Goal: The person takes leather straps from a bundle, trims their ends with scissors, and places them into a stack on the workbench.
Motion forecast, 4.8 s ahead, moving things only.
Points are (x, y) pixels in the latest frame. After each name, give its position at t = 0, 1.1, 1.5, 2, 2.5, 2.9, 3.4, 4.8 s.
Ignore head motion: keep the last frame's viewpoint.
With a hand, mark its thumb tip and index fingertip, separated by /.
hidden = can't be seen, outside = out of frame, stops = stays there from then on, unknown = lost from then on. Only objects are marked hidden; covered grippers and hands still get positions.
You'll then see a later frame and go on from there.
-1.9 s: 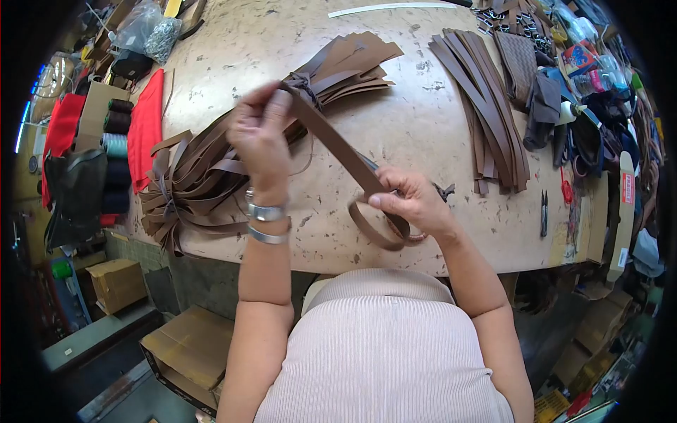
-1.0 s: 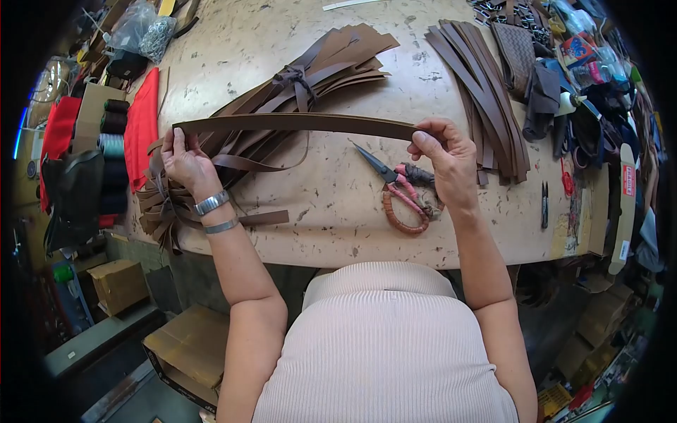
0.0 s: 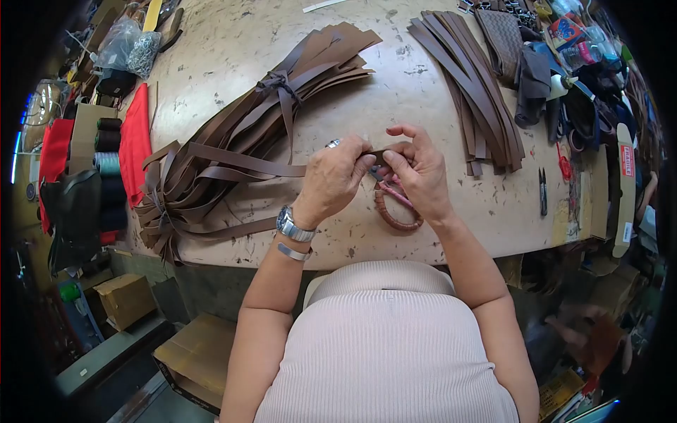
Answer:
scissors with wrapped red handles: (389, 187) (360, 197) (361, 199) (380, 188) (365, 204) (364, 199) (393, 184) (401, 180)
brown leather strap: (291, 170) (260, 169) (262, 171) (263, 170) (262, 171) (262, 171) (262, 173) (484, 92)
left hand: (371, 159)/(366, 152) (312, 134)/(318, 135) (312, 137)/(319, 136) (309, 148)/(315, 148) (313, 145)/(321, 146) (321, 148)/(327, 148) (314, 149)/(319, 148) (436, 78)/(452, 63)
right hand: (389, 156)/(391, 132) (381, 208)/(366, 227) (380, 209)/(363, 227) (400, 195)/(378, 215) (381, 211)/(368, 232) (383, 199)/(365, 218) (387, 200)/(396, 198) (522, 159)/(524, 154)

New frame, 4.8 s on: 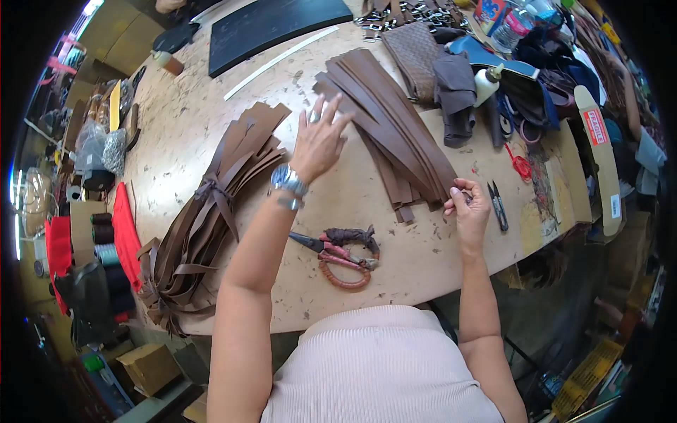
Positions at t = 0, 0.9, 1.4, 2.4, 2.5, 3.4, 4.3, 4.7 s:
brown leather strap: hidden hidden (181, 298) (329, 278) (333, 281) (307, 254) (302, 286) (271, 265)
left hand: (340, 137)/(351, 115) (166, 271)/(163, 265) (175, 303)/(179, 297) (310, 293)/(305, 284) (324, 293)/(320, 282) (263, 256)/(257, 253) (255, 261)/(253, 251) (247, 250)/(245, 241)
right hand: (453, 189)/(455, 181) (233, 282)/(224, 279) (196, 337)/(191, 322) (368, 289)/(369, 276) (354, 293)/(356, 276) (366, 266)/(377, 264) (273, 274)/(274, 259) (279, 274)/(281, 267)

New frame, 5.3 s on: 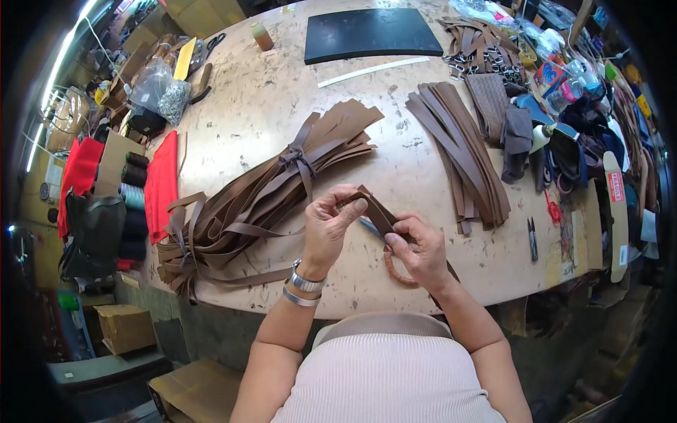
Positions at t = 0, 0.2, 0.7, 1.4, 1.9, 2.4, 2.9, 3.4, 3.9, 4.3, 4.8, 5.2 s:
scissors with wrapped red handles: (387, 241) (387, 241) (387, 241) (387, 241) (387, 241) (387, 241) (396, 243) (378, 258) (374, 257) (376, 256) (377, 255) (404, 240)
brown leather strap: (387, 222) (386, 224) (383, 227) (338, 212) (331, 197) (333, 202) (309, 219) (292, 217) stops
left hand: (361, 203)/(363, 195) (362, 205)/(358, 195) (362, 204)/(346, 188) (267, 171)/(260, 168) (223, 187)/(218, 187) (283, 186)/(270, 170) (355, 209)/(358, 208) (334, 198)/(338, 203) (338, 200)/(344, 202) (341, 203)/(347, 206) (342, 207)/(346, 206) (342, 211)/(347, 212)
right hand: (389, 238)/(392, 233) (388, 235)/(391, 230) (391, 237)/(392, 236) (400, 259)/(404, 252) (429, 213)/(427, 208) (410, 210)/(417, 184) (411, 256)/(411, 247) (392, 268)/(380, 282) (386, 263)/(374, 280) (388, 260)/(373, 277) (384, 259)/(375, 271) (402, 247)/(411, 244)

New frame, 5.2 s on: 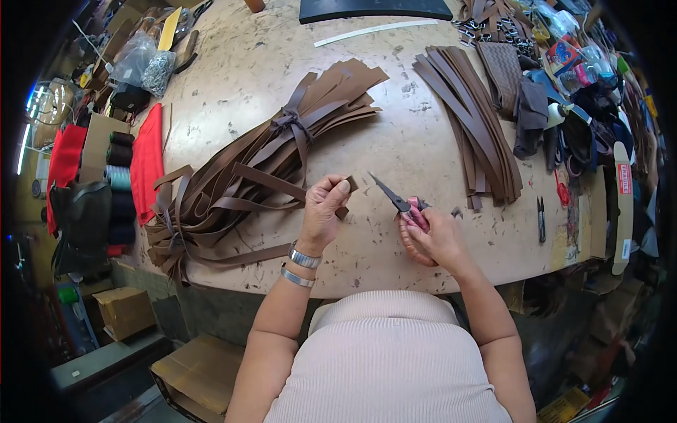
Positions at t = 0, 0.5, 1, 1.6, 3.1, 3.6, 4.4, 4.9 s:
brown leather strap: (291, 190) (341, 206) (472, 196) (488, 127) hidden hidden hidden hidden
brown leather strap: (254, 207) (254, 207) hidden hidden (283, 230) (362, 212) (402, 221) (396, 222)
left hand: (345, 182)/(350, 183) (415, 222)/(409, 204) (462, 201)/(463, 186) (454, 92)/(474, 72) (208, 240)/(204, 239) (330, 240)/(322, 217) (392, 246)/(381, 230) (397, 245)/(391, 233)
right hand: (410, 222)/(419, 219) (436, 214)/(432, 208) (499, 206)/(499, 201) (526, 195)/(528, 192) (314, 204)/(309, 197) (365, 199)/(355, 189) (424, 249)/(416, 225) (404, 233)/(407, 228)

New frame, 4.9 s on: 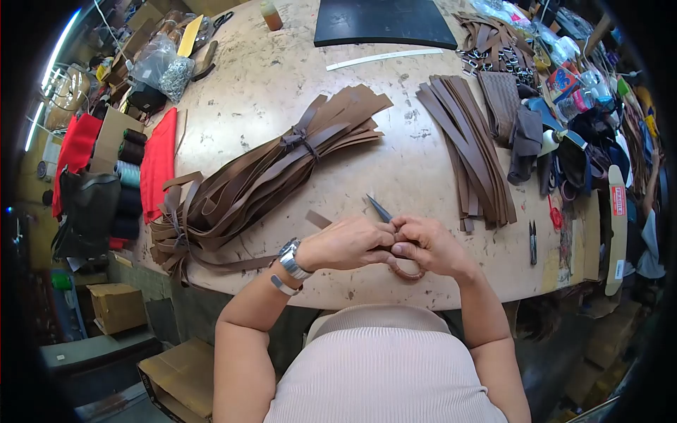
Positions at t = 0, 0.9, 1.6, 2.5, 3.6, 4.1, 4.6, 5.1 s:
brown leather strap: (391, 239) (373, 222) (371, 228) (378, 222) (331, 205) (321, 212) (319, 210) (318, 215)
left hand: (389, 258)/(385, 247) (361, 227)/(351, 218) (364, 218)/(355, 194) (364, 210)/(354, 199) (233, 172)/(228, 173) (212, 193)/(208, 192) (207, 198)/(203, 198) (386, 222)/(384, 218)
right hand: (396, 247)/(400, 243) (388, 231)/(391, 230) (379, 234)/(383, 234) (381, 227)/(385, 230) (421, 239)/(429, 238) (420, 232)/(422, 228) (416, 218)/(423, 200) (395, 220)/(400, 193)

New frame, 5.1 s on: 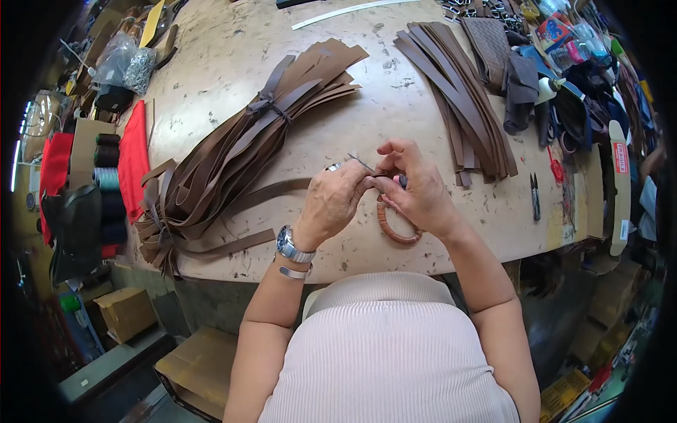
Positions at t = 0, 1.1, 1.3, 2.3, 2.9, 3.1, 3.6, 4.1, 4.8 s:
scissors with wrapped red handles: (391, 197) (367, 210) (365, 211) (369, 209) (389, 196) stops
brown leather strap: (291, 185) (265, 202) (266, 202) (269, 203) (279, 203) (297, 203) (478, 130) (472, 98) hidden
left hand: (371, 183)/(368, 179) (316, 148)/(325, 154) (318, 150)/(327, 156) (329, 162)/(336, 165) (349, 167)/(348, 167) (375, 179)/(374, 177) (411, 73)/(415, 76) (432, 96)/(452, 76) (161, 200)/(158, 200)
right hand: (381, 180)/(382, 148) (392, 221)/(372, 236) (385, 221)/(371, 239) (389, 213)/(369, 224) (390, 212)/(400, 198) (391, 190)/(387, 179) (537, 183)/(540, 178) (511, 161)/(513, 161) (324, 199)/(319, 188)

